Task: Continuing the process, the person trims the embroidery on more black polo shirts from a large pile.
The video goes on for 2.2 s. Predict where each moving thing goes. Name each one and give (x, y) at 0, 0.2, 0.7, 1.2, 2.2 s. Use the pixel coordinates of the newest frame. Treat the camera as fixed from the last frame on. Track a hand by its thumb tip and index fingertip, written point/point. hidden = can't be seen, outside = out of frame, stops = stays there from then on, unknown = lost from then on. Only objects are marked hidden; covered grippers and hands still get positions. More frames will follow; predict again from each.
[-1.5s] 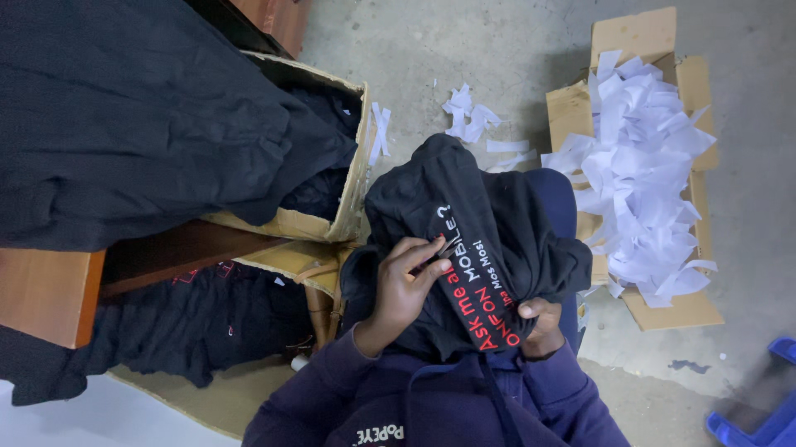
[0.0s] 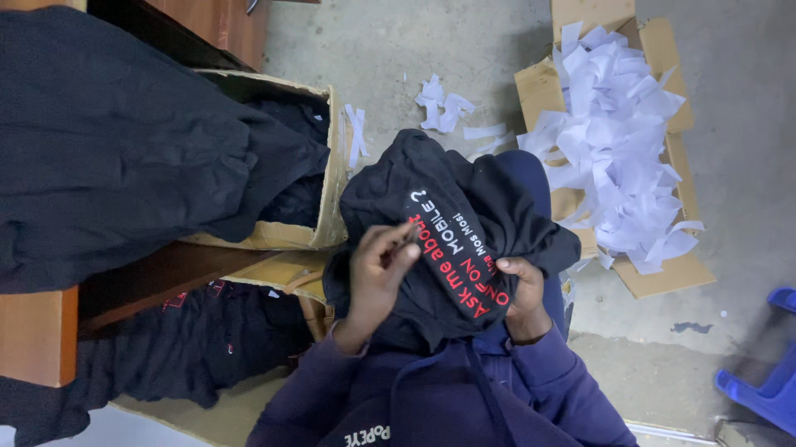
pink thread snips: (400, 245) (363, 255) (256, 286) (125, 323) outside
left hand: (423, 260)/(416, 233) (470, 356)/(482, 347) (410, 245)/(418, 223) (153, 312)/(108, 303) (370, 255)/(387, 241)
right hand: (499, 277)/(481, 251) (500, 279)/(481, 255) (505, 287)/(486, 258) (520, 261)/(516, 245) (523, 311)/(521, 294)

